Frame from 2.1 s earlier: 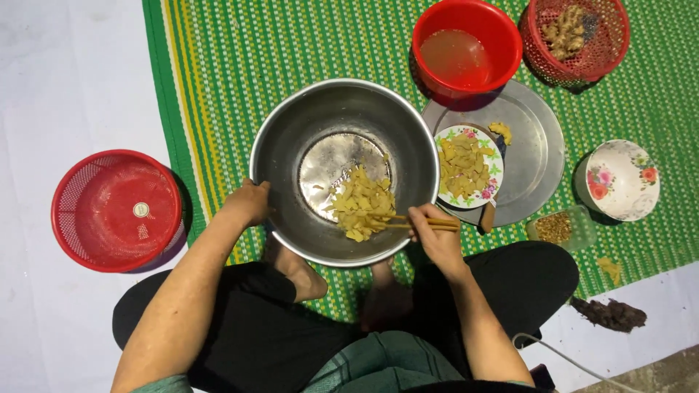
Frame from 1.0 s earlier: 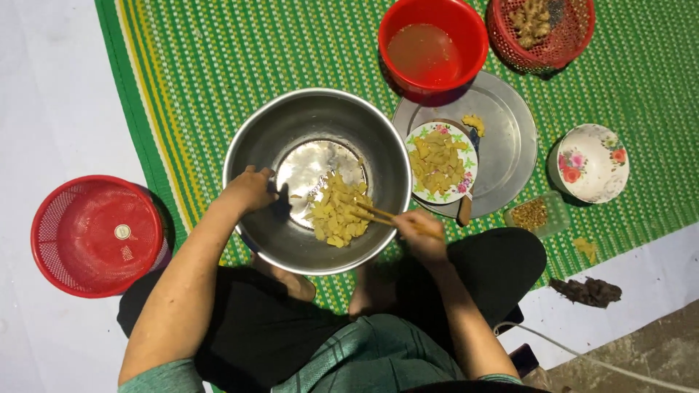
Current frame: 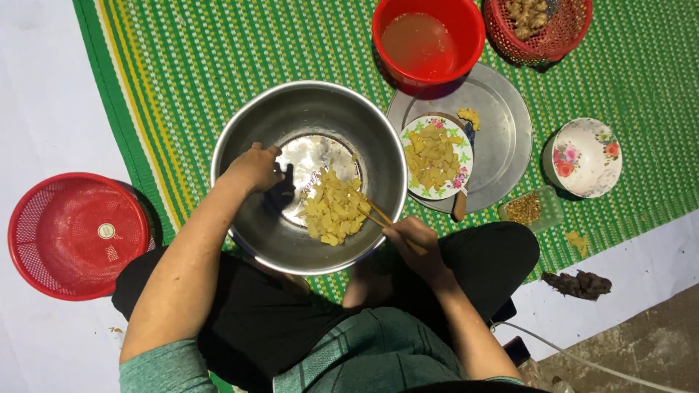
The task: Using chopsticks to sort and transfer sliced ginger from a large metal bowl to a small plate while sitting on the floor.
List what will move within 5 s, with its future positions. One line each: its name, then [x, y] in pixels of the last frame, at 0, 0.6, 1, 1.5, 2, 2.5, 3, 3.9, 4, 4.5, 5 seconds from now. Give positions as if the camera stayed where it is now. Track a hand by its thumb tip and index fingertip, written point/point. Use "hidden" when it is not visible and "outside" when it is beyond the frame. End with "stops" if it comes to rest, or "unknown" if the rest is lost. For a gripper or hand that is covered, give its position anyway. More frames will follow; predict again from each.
pair of wooden chopsticks: [391, 226] [415, 219] [478, 207] [485, 176] [423, 207] [417, 207] [392, 214] [405, 201] [420, 198] [513, 177] [495, 150]
left hand: [280, 175]/[275, 155] [277, 175]/[272, 155] [279, 174]/[273, 154] [274, 175]/[269, 155] [275, 178]/[270, 158] [276, 182]/[270, 159] [248, 182]/[245, 155] [349, 264]/[340, 237] [354, 276]/[348, 248] [354, 278]/[353, 248] [356, 277]/[352, 243]
right hand: [384, 231]/[386, 234] [425, 209]/[416, 220] [520, 202]/[489, 207] [490, 167]/[489, 175] [422, 203]/[424, 211] [434, 194]/[420, 208] [383, 214]/[387, 223] [416, 195]/[411, 208] [442, 185]/[427, 196] [550, 169]/[523, 175] [502, 141]/[500, 147]

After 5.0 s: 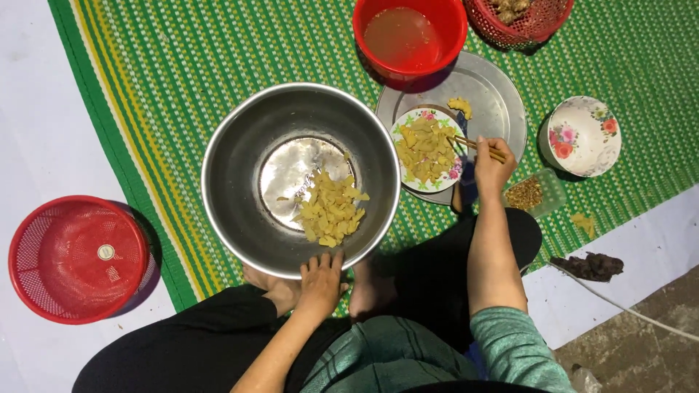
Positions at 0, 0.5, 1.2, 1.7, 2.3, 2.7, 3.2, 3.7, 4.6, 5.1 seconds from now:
pair of wooden chopsticks: [477, 146] [397, 199] [379, 200] [394, 190] [367, 194] [364, 192] [352, 185] [396, 172] [373, 192] [358, 194]
right hand: [483, 137]/[481, 144] [396, 195]/[397, 200] [380, 198]/[380, 201] [411, 178]/[396, 188] [367, 201]/[366, 197] [365, 192]/[364, 191] [353, 180]/[351, 186] [433, 155]/[408, 167] [380, 176]/[375, 191] [343, 188]/[344, 194]

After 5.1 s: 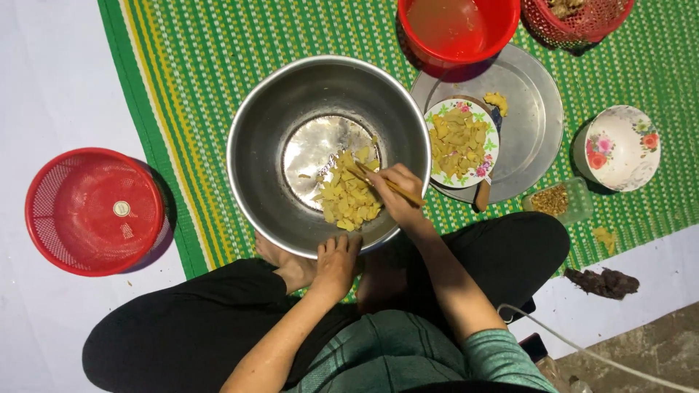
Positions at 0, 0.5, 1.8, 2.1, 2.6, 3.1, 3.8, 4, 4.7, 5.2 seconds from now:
pair of wooden chopsticks: [386, 182] [409, 179] [397, 198] [421, 190] [399, 204] [450, 188] [482, 169] [489, 168] [484, 190] [422, 193]
right hand: [371, 174]/[371, 181] [415, 161]/[400, 175] [377, 192]/[382, 198] [426, 169]/[410, 184] [379, 194]/[379, 205] [463, 169]/[442, 182] [476, 154]/[477, 169] [490, 151]/[484, 167] [493, 167]/[479, 181] [426, 173]/[415, 190]

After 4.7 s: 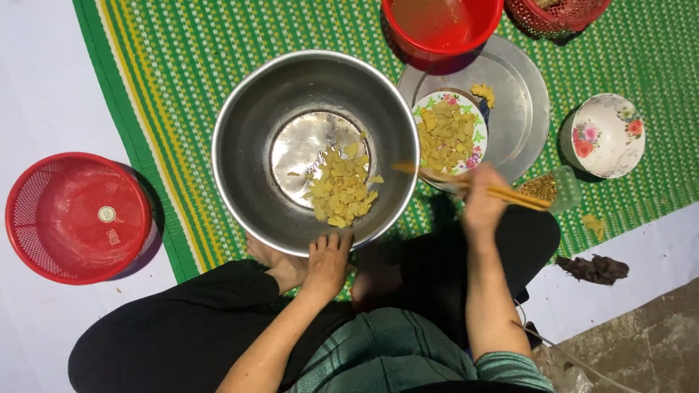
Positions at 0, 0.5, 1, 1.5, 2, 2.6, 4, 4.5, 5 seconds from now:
pair of wooden chopsticks: [472, 186] [410, 191] [485, 166] [484, 150] [391, 181] [462, 163] [361, 175] [450, 163] [469, 149]
left hand: [350, 269]/[349, 235] [350, 271]/[348, 244] [256, 203]/[223, 179] [265, 197]/[230, 176] [269, 201]/[237, 178] [271, 200]/[243, 178] stops
right hand: [480, 162]/[466, 177] [414, 170]/[404, 188] [520, 150]/[482, 160] [490, 131]/[484, 146] [373, 176]/[379, 181] [487, 142]/[462, 158] [352, 169]/[355, 177] [463, 147]/[449, 153] [458, 137]/[460, 145]

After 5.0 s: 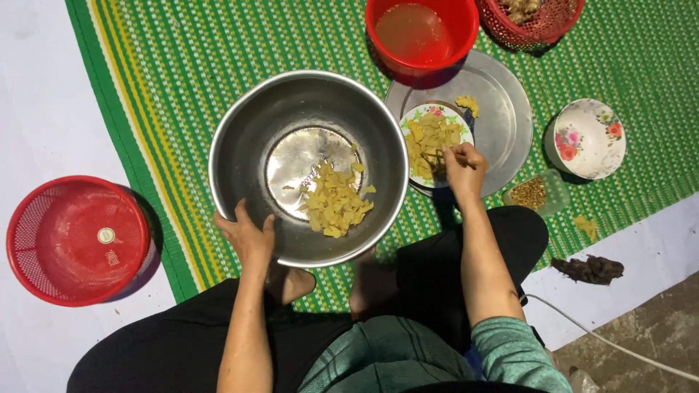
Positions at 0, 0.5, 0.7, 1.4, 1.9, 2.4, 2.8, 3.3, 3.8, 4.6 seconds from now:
pair of wooden chopsticks: [459, 158] [397, 185] [380, 185] [381, 186] [429, 184] [473, 161] [445, 186] [392, 194] [362, 198] [484, 169]
right hand: [447, 148]/[450, 155] [385, 179]/[389, 182] [369, 182]/[374, 183] [375, 176]/[382, 190] [431, 167]/[426, 179] [467, 149]/[467, 156] [439, 171]/[434, 177] [395, 177]/[384, 189] [350, 199]/[349, 201] [518, 152]/[492, 165]

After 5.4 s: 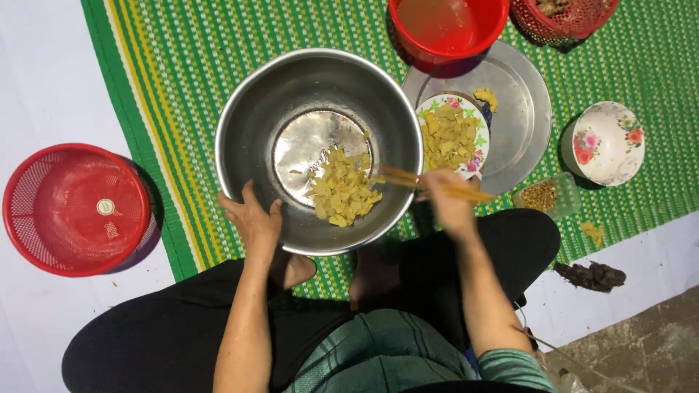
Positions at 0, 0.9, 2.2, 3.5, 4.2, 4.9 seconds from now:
pair of wooden chopsticks: [435, 184] [349, 203] [343, 192] [497, 150] [409, 203] [400, 201]
right hand: [421, 177]/[418, 179] [333, 203]/[338, 204] [333, 188]/[340, 195] [500, 133]/[491, 145] [410, 186]/[400, 203] [399, 186]/[396, 205]

